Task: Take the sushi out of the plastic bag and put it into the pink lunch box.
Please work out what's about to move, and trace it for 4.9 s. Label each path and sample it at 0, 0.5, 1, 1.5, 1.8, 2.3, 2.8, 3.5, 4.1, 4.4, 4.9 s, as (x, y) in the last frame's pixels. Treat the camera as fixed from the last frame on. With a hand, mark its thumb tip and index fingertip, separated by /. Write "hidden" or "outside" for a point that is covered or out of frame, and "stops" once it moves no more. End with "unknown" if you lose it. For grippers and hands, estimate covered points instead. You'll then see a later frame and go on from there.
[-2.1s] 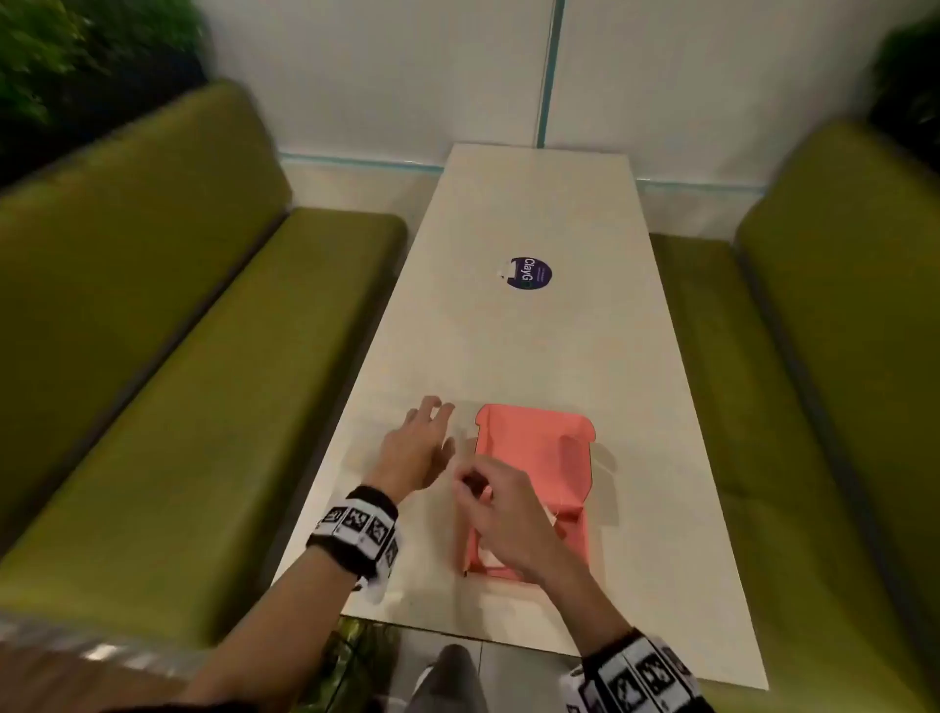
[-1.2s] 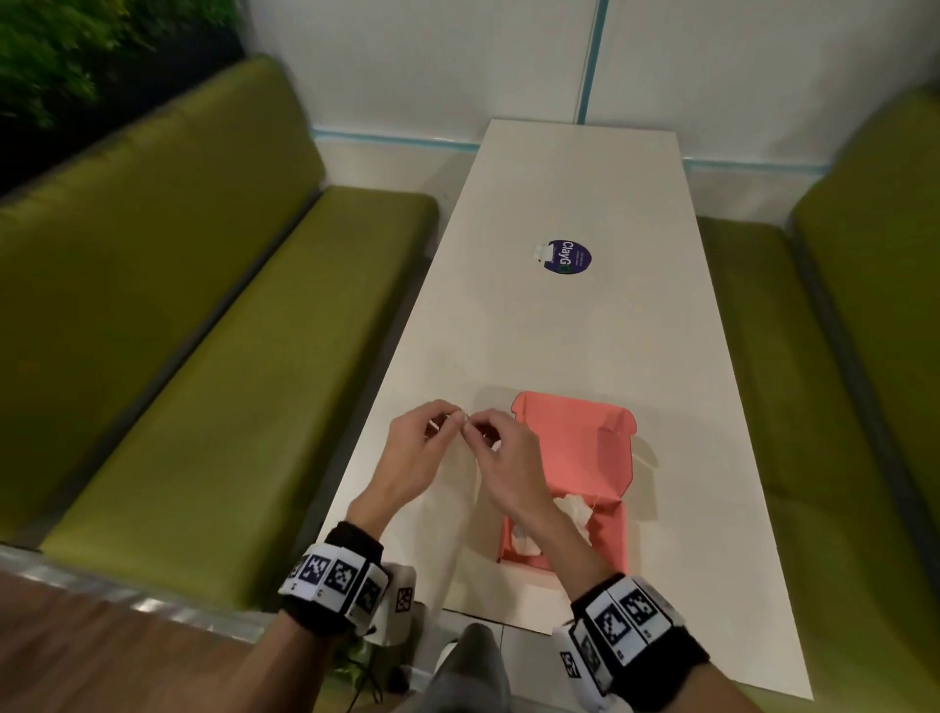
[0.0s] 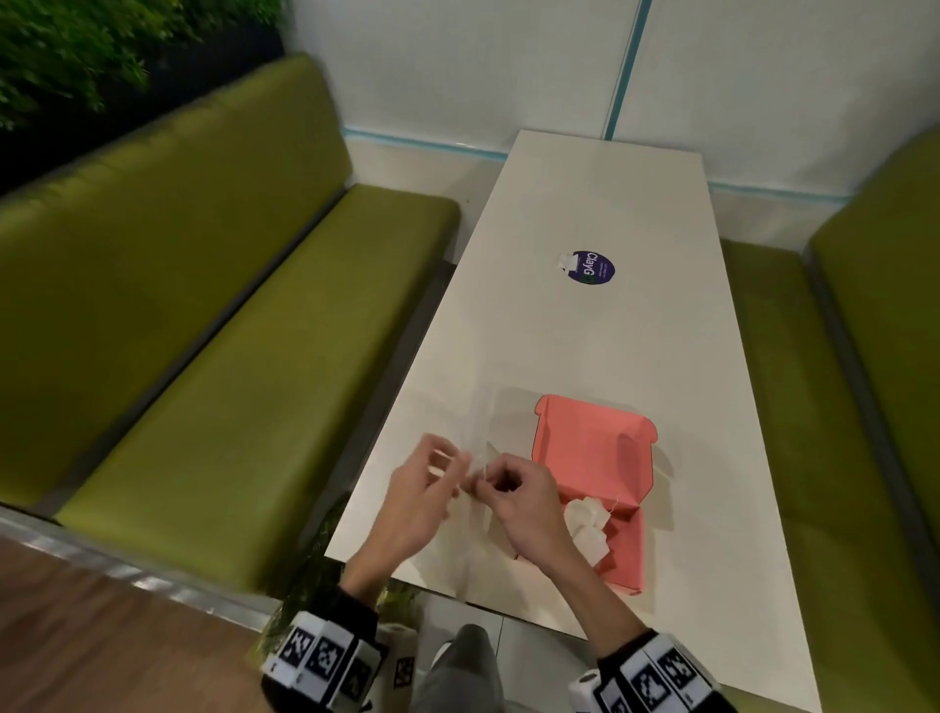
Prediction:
translucent plastic bag: (467, 507) (476, 500) (467, 512) (482, 510) (482, 495) (454, 507) (456, 490) stops
white sushi piece with yellow top: hidden hidden hidden hidden hidden hidden hidden (564, 496) (576, 467) (579, 473) (567, 499)
white sushi piece: hidden hidden hidden hidden hidden (481, 476) (588, 468) (595, 493) (634, 490) (620, 498) (600, 503)
left hand: (465, 452)/(459, 454) (433, 453)/(441, 469) (457, 454)/(460, 473) (474, 462)/(472, 479) (471, 458)/(475, 468) (431, 477)/(431, 459) (446, 454)/(446, 435) (539, 481)/(544, 454) (566, 460)/(572, 465) (572, 462)/(577, 468) (554, 512)/(556, 504)
right hand: (466, 480)/(476, 488) (530, 501)/(533, 484) (472, 522)/(459, 463) (474, 507)/(472, 498) (484, 494)/(478, 477) (467, 493)/(461, 489) (556, 476)/(562, 481) (579, 497)/(575, 499) (603, 480)/(599, 475) (584, 485)/(580, 487) (573, 500)/(577, 507)

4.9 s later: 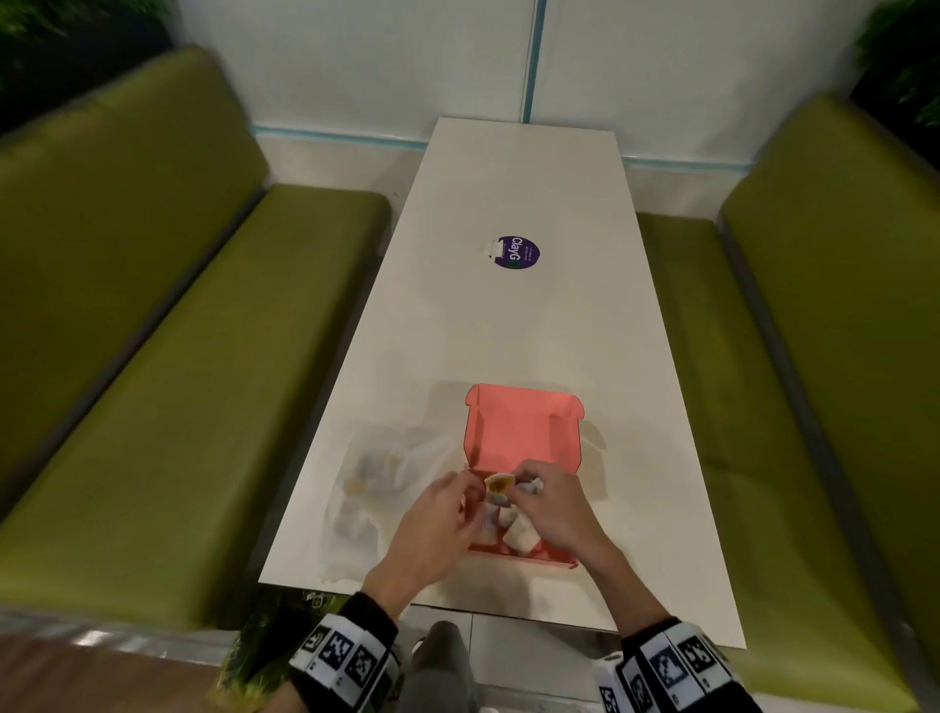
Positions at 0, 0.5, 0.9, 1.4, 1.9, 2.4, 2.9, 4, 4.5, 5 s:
white sushi piece with yellow top: (499, 487) (481, 479) stops
white sushi piece with yellow top: (489, 526) (489, 526) (489, 526) (489, 526) (486, 511) (504, 506) (506, 485) (495, 500) (480, 487) (483, 487)
white sushi piece: (530, 487) (520, 485) (512, 484) hidden hidden hidden (548, 498) (527, 508) (545, 498) (562, 490)
left hand: (486, 502)/(487, 494) (492, 540)/(499, 525) (488, 540)/(497, 524) (492, 537)/(499, 520) (499, 539)/(504, 518) (498, 516)/(504, 495) (497, 477)/(506, 481) (492, 526)/(487, 518) (491, 538)/(494, 528) (500, 542)/(499, 529)
right hand: (505, 487)/(507, 494) (487, 479)/(487, 485) (496, 480)/(505, 472) (498, 485)/(486, 477) (486, 504)/(489, 513) (515, 495)/(515, 510) (511, 492)/(505, 493) (488, 508)/(505, 521) (495, 490)/(492, 500) (543, 489)/(533, 483)

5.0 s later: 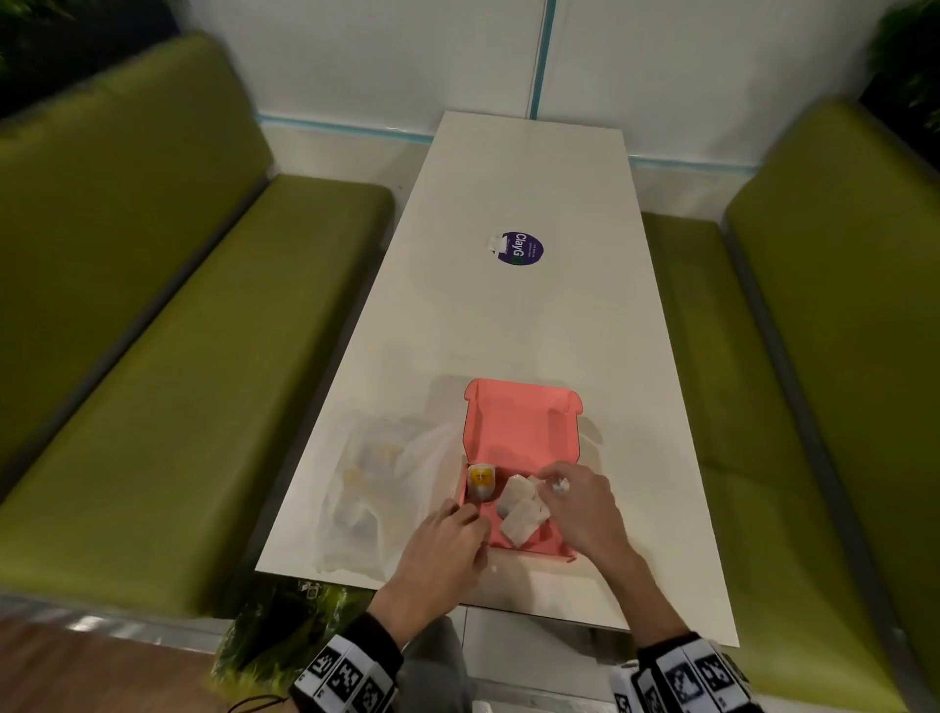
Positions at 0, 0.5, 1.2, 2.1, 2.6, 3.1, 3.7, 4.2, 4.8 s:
white sushi piece: (519, 491) (516, 494) (523, 482) (519, 469) (501, 486) (482, 494) (479, 485) stops
white sushi piece: (523, 520) (523, 520) (522, 511) (515, 516) (513, 521) (514, 510) (514, 499) (511, 509) (519, 467)
white sushi piece: (560, 485) (565, 480) (574, 471) (553, 497) (545, 496) (551, 494) (557, 491) (563, 485) (572, 477)
left hand: (497, 536)/(496, 523) (504, 542)/(504, 523) (527, 475)/(524, 476) (502, 457)/(516, 456) (483, 478)/(493, 458) (496, 553)/(499, 529) (498, 532)/(495, 522) (501, 535)/(500, 524) (509, 457)/(508, 455)
right hand: (541, 484)/(531, 478) (536, 510)/(534, 507) (533, 468)/(535, 476) (515, 490)/(510, 500) (516, 491)/(513, 501) (484, 492)/(487, 500) (533, 485)/(531, 484) (522, 489)/(524, 490) (529, 480)/(529, 481)

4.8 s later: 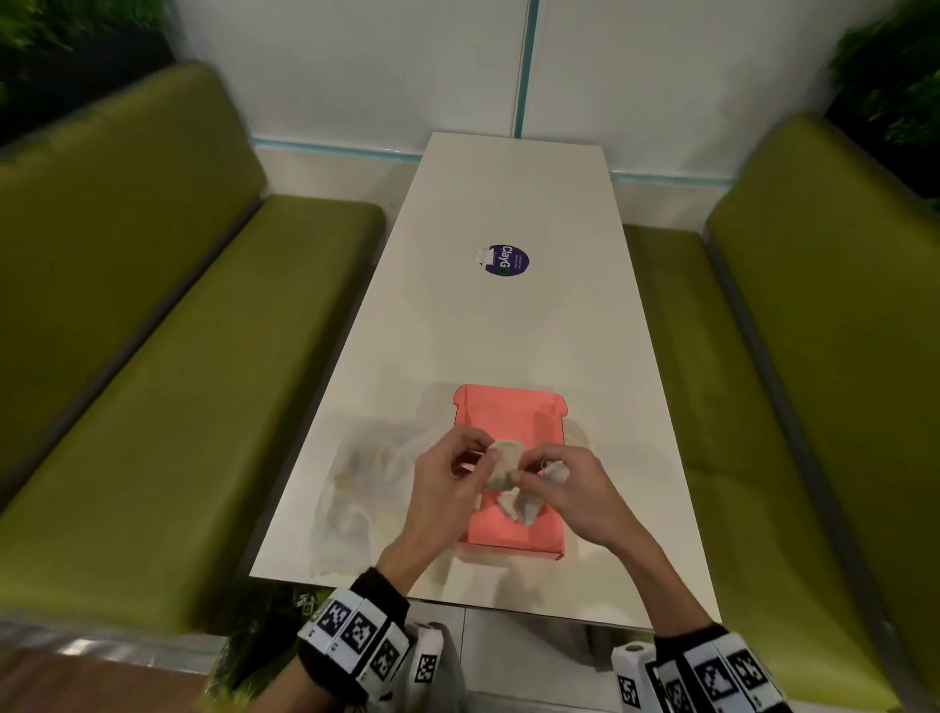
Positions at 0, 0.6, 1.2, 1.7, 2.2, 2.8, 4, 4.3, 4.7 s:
white sushi piece: (504, 463) (501, 456) (492, 497) (470, 497) stops
white sushi piece: (520, 504) (514, 513) (517, 538) (514, 521) (511, 504) (512, 500) (512, 457) (492, 438) (501, 450)
white sushi piece with yellow top: hidden hidden hidden hidden hidden hidden (512, 548) (508, 550) (492, 510)
white sushi piece: (555, 472) (547, 478) (524, 495) (531, 490) (538, 485) hidden hidden hidden hidden
left hand: (494, 454)/(493, 452) (490, 448)/(486, 452) (482, 531)/(480, 516) (486, 540)/(482, 523) (486, 531)/(484, 510) (495, 533)/(487, 527) (501, 454)/(505, 452) (487, 443)/(488, 423) (491, 451)/(499, 433)
right hand: (515, 476)/(514, 477) (510, 469)/(508, 476) (503, 509)/(507, 511) (471, 510)/(485, 509) (519, 492)/(523, 490) (531, 493)/(533, 486) (493, 489)/(486, 483) (499, 498)/(488, 511) (493, 469)/(482, 432)

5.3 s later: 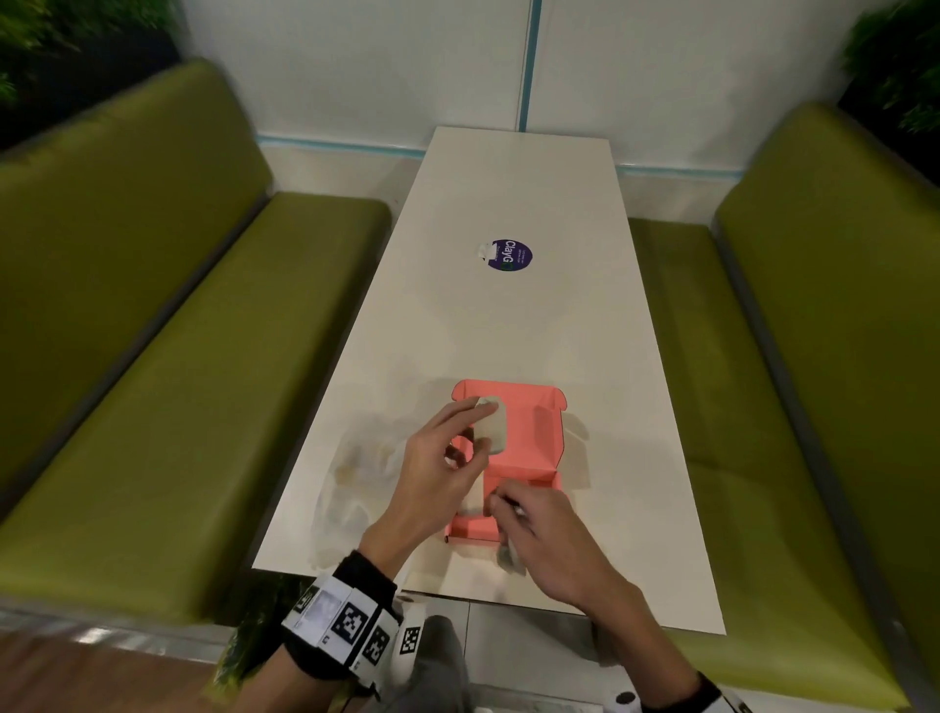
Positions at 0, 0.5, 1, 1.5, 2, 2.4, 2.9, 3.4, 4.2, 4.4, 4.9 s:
white sushi piece: (491, 425) (514, 469) (511, 472) (493, 504) (467, 490) (463, 491) hidden hidden (468, 514) stops
white sushi piece with yellow top: (513, 551) (554, 470) (544, 501) (526, 528) (521, 518) (517, 511) (513, 503) (499, 476) (496, 462) (498, 465) (503, 470)
white sushi piece: hidden (563, 426) (545, 463) (530, 494) (510, 485) (496, 478) (539, 480) (539, 481) (535, 492) (529, 500) (536, 480)
left hand: (486, 443)/(500, 409) (501, 482)/(523, 462) (502, 484)/(522, 463) (487, 513)/(476, 496) (479, 534)/(482, 519) (494, 545)/(479, 541) (495, 510)/(495, 496) (488, 461)/(488, 460) (463, 449)/(479, 457) (480, 457)/(484, 463) (498, 461)/(501, 465)
right hand: (491, 501)/(486, 525) (523, 422)/(527, 443) (527, 453)/(514, 442) (500, 497)/(502, 506) (467, 491)/(471, 500) (470, 483)/(475, 468) (515, 484)/(512, 457) (521, 470)/(517, 441) (510, 469)/(507, 481) (508, 470)/(503, 475) (503, 471)/(498, 472)

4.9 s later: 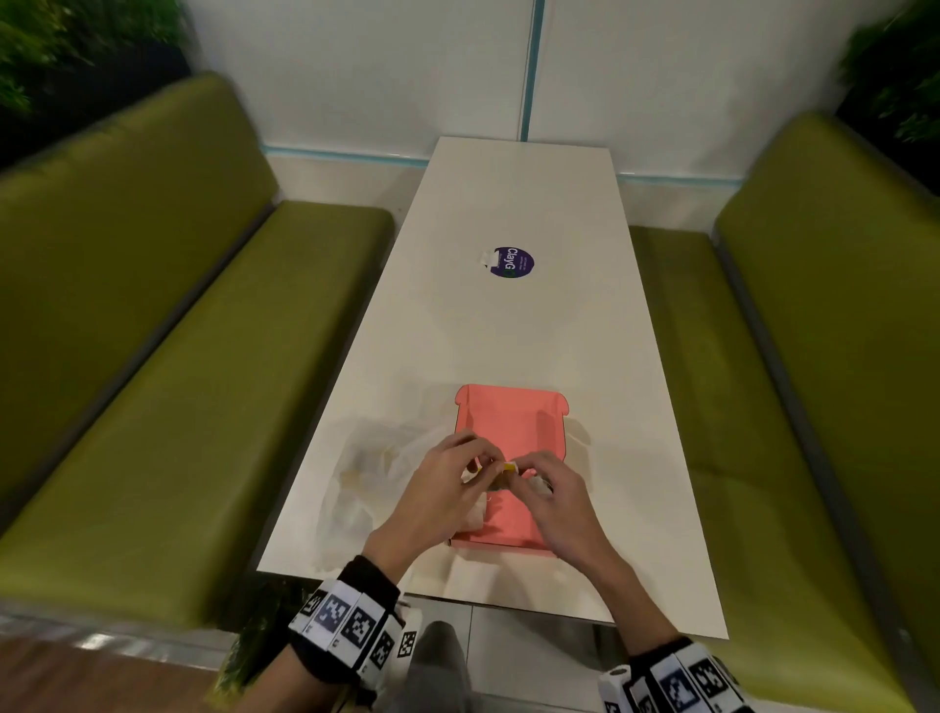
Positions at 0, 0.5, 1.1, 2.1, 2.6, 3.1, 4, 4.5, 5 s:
white sushi piece with yellow top: (505, 472) (507, 463) (515, 454) (510, 439) (507, 429) (498, 449) (480, 523) (470, 500) (466, 500)
white sushi piece: (538, 482) (545, 479) (540, 495) (516, 480) (520, 470) (539, 477) (506, 515) (492, 505) hidden
left hand: (501, 464)/(504, 467) (497, 460)/(501, 459) (494, 482)/(499, 468) (486, 467)/(484, 463) (485, 470)/(487, 454) (494, 435)/(497, 442) (472, 512)/(474, 495) (470, 528)/(472, 513) (484, 541)/(475, 549)
right hand: (505, 474)/(500, 474) (507, 471)/(503, 473) (517, 467)/(521, 477) (511, 445)/(505, 448) (511, 435)/(504, 437) (503, 468)/(497, 470) (480, 529)/(482, 533) (472, 514)/(471, 516) (471, 515)/(460, 504)

